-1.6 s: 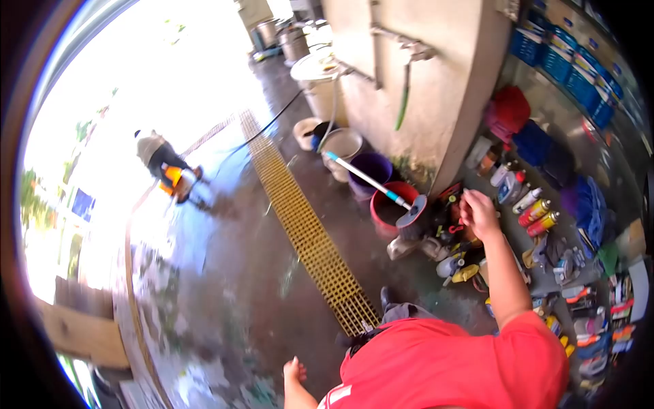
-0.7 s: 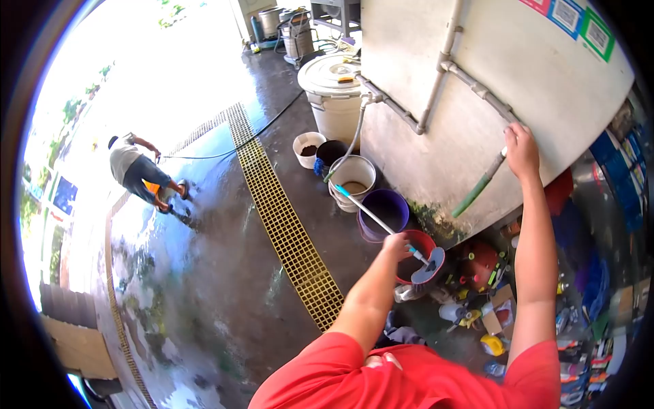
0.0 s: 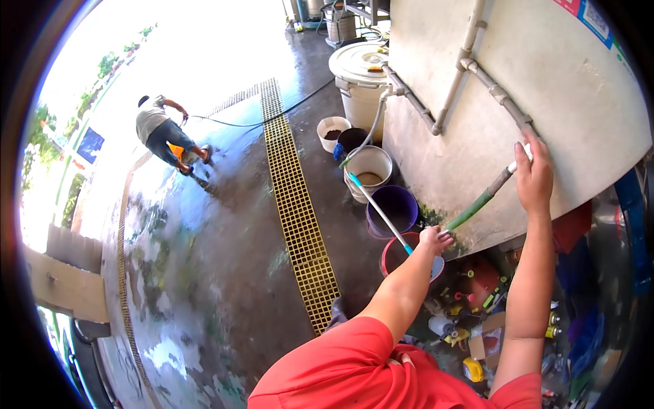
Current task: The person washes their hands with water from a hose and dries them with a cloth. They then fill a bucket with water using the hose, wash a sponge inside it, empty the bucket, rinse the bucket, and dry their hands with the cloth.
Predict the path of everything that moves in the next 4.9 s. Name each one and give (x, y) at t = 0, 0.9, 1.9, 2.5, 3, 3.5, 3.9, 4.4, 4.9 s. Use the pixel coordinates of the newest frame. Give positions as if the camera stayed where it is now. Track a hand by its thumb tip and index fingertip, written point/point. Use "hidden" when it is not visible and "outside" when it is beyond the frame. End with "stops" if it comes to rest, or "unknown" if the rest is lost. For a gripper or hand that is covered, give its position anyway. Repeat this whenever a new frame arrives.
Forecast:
left hand: (436, 227)/(439, 226) (425, 220)/(429, 227) (434, 225)/(446, 229) (466, 247)/(437, 239) (433, 219)/(439, 224) (494, 314)/(500, 305) (443, 236)/(438, 237) (444, 235)/(444, 236) (425, 220)/(430, 218)
right hand: (521, 150)/(525, 135) (425, 235)/(418, 234) (436, 221)/(428, 220) (421, 231)/(428, 227) (432, 217)/(428, 222) (420, 246)/(425, 242) (434, 224)/(424, 225) (426, 232)/(430, 232) (412, 247)/(422, 229)

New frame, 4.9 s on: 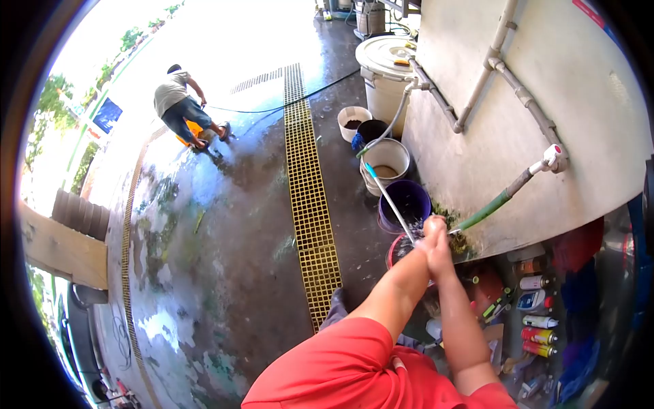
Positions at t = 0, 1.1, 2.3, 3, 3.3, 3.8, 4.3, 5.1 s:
white and red tap handle: (554, 155) (554, 155) (554, 155) (533, 145) (560, 157) stops
red cloth: (578, 244) (578, 244) (578, 244) (578, 244) (578, 244) (578, 244) (578, 244) (601, 234)
left hand: (438, 217)/(443, 216) (437, 216)/(441, 220) (261, 341)/(260, 341) (258, 382)/(261, 384) (264, 372)/(266, 375) (257, 358)/(259, 359) (302, 403)/(305, 405) (308, 408)/(303, 405)
right hand: (422, 241)/(435, 225) (412, 266)/(430, 248) (539, 187)/(550, 176) (505, 146)/(523, 140) (413, 370)/(419, 364) (500, 329)/(497, 332) (590, 242)/(589, 238) (605, 234)/(603, 227)

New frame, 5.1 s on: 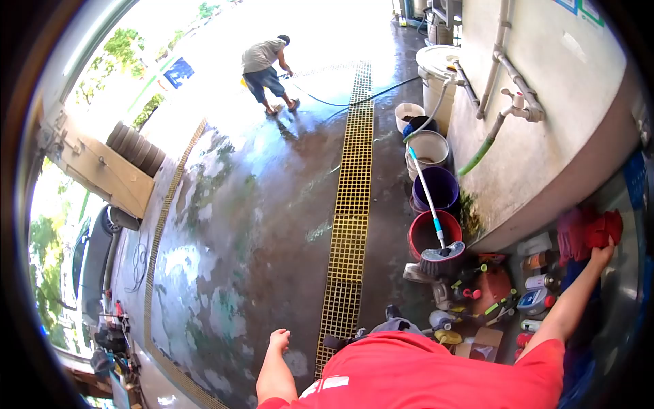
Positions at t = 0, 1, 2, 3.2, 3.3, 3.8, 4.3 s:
red cloth: (603, 229) (260, 341) outside (263, 367) (257, 371) (282, 338) outside
left hand: (289, 332)/(286, 329) (287, 287)/(291, 285) (274, 349)/(272, 346) (291, 339)/(287, 330) (289, 340)/(285, 331) (308, 333)/(304, 320) (258, 313)/(265, 316)
right hand: (608, 234)/(608, 229) (261, 349)/(251, 346) outside (255, 365)/(253, 354) (253, 372)/(249, 361) (274, 332)/(278, 329) outside

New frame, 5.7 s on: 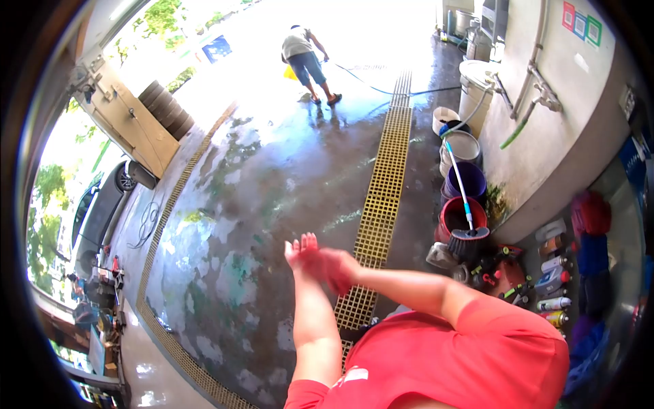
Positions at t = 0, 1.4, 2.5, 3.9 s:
red cloth: (329, 268) (286, 304) (316, 322) (308, 241)
left hand: (285, 241)/(296, 241) (335, 259)/(333, 241) (202, 226)/(218, 213) (300, 232)/(308, 226)
right hand: (315, 254)/(312, 254) (311, 304)/(303, 298) (308, 325)/(291, 307) (315, 214)/(325, 210)

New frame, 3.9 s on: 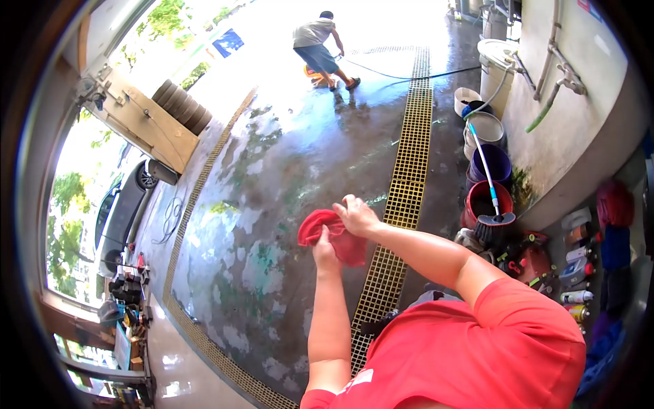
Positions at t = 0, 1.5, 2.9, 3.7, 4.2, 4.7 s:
red cloth: (332, 233) (420, 231) (425, 246) (381, 254) (375, 250) (414, 216)
left hand: (323, 225)/(331, 218) (409, 233)/(408, 224) (437, 258)/(437, 235) (364, 238)/(372, 230) (360, 235)/(371, 232) (342, 230)/(365, 222)
right hand: (339, 206)/(348, 201) (367, 253)/(368, 244) (354, 182)/(356, 192) (372, 224)/(355, 246) (369, 243)/(363, 241) (414, 201)/(409, 198)

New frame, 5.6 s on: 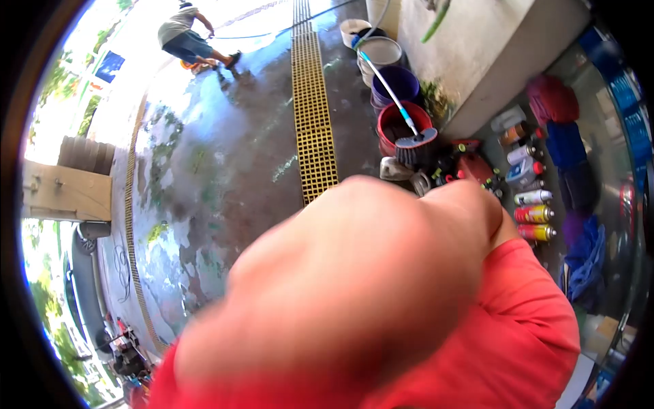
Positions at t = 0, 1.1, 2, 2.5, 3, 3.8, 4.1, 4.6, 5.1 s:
red cloth: (276, 394) (451, 372) (561, 103) (552, 103) (550, 109) (550, 109) (550, 109) hidden hidden
left hand: (272, 240)/(278, 239) (294, 279)/(295, 280) (298, 244)/(298, 245) (316, 255)/(312, 257) (316, 260)/(312, 259) (312, 349)/(314, 347) (322, 359)/(322, 357) (288, 378)/(291, 376) (262, 384)/(267, 383)
right hand: (362, 384)/(301, 406) (499, 332)/(460, 367) (571, 108)/(578, 125) (534, 102)/(554, 90) (398, 217)/(398, 215) (316, 263)/(317, 255) (264, 264)/(269, 257) (226, 307)/(228, 301) (210, 315)/(214, 310)

